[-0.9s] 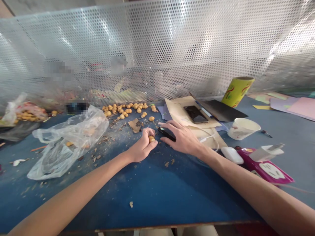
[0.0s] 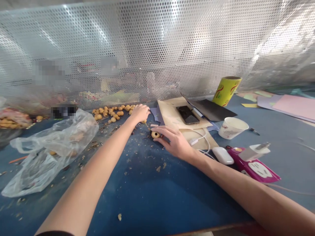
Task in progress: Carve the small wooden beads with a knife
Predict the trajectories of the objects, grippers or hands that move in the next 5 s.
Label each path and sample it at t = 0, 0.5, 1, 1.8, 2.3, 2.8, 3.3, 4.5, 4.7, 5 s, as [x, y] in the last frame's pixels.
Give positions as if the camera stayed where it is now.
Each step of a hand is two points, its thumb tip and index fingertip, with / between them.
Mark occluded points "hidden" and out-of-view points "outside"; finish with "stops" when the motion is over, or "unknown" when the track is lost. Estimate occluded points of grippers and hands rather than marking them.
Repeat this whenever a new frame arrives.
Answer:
small tan gourd-shaped wooden bead with a hole: [156, 135] [155, 138] [154, 138] [156, 137] [154, 141] [154, 143] [154, 144] stops
left hand: [150, 112]/[150, 111] [151, 113]/[150, 113] [149, 117]/[150, 115] [147, 131]/[148, 130] [146, 141]/[149, 137] [147, 143]/[150, 138] [147, 146]/[152, 142] [146, 151]/[152, 147] stops
right hand: [157, 138]/[152, 130] [155, 141]/[150, 133] [154, 142]/[149, 135] [155, 142]/[154, 133] [154, 146]/[152, 140] [154, 145]/[150, 142] [154, 147]/[152, 143] [153, 151]/[154, 143] stops

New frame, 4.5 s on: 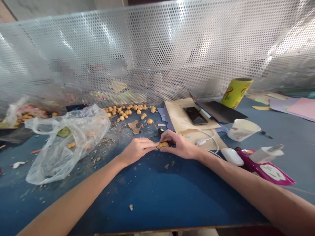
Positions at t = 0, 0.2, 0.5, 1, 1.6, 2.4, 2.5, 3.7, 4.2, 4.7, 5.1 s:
small tan gourd-shaped wooden bead with a hole: [163, 145] [163, 145] [163, 144] [163, 143] [163, 143] [166, 135] [167, 135] [165, 137] stops
translucent plastic bag with a yellow print: [69, 142] [69, 142] [69, 142] [69, 142] [69, 142] [130, 110] [130, 109] [52, 146] [58, 145] [62, 144] [56, 152]
left hand: [155, 149]/[161, 145] [156, 149]/[160, 146] [156, 147]/[159, 144] [157, 146]/[159, 143] [158, 144]/[159, 142] [153, 120]/[153, 104] [148, 115]/[146, 98] unknown
right hand: [162, 149]/[163, 141] [162, 149]/[163, 142] [162, 148]/[165, 141] [162, 147]/[164, 141] [162, 146]/[159, 137] [165, 137]/[160, 133] [165, 137]/[160, 133] [163, 139]/[158, 136] stops

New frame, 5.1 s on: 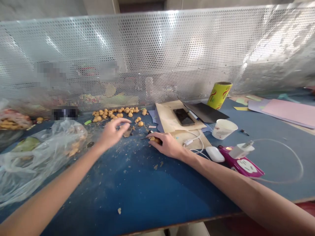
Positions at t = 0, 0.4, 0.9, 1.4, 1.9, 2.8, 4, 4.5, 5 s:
small tan gourd-shaped wooden bead with a hole: [154, 139] [154, 140] [152, 141] [144, 142] [138, 137] [138, 140] [141, 146] stops
left hand: [127, 123]/[128, 122] [149, 139]/[152, 136] [145, 145]/[147, 141] [147, 146]/[149, 139] [142, 140]/[141, 135] [144, 142]/[141, 139] [145, 151]/[146, 143] [146, 149]/[147, 143] [145, 148]/[147, 142]
right hand: [152, 142]/[148, 137] [151, 143]/[146, 138] [150, 146]/[148, 138] [147, 144]/[141, 139] [160, 135]/[159, 131] [152, 135]/[150, 136] [147, 144]/[145, 145] [149, 145]/[146, 145] [150, 143]/[149, 145]

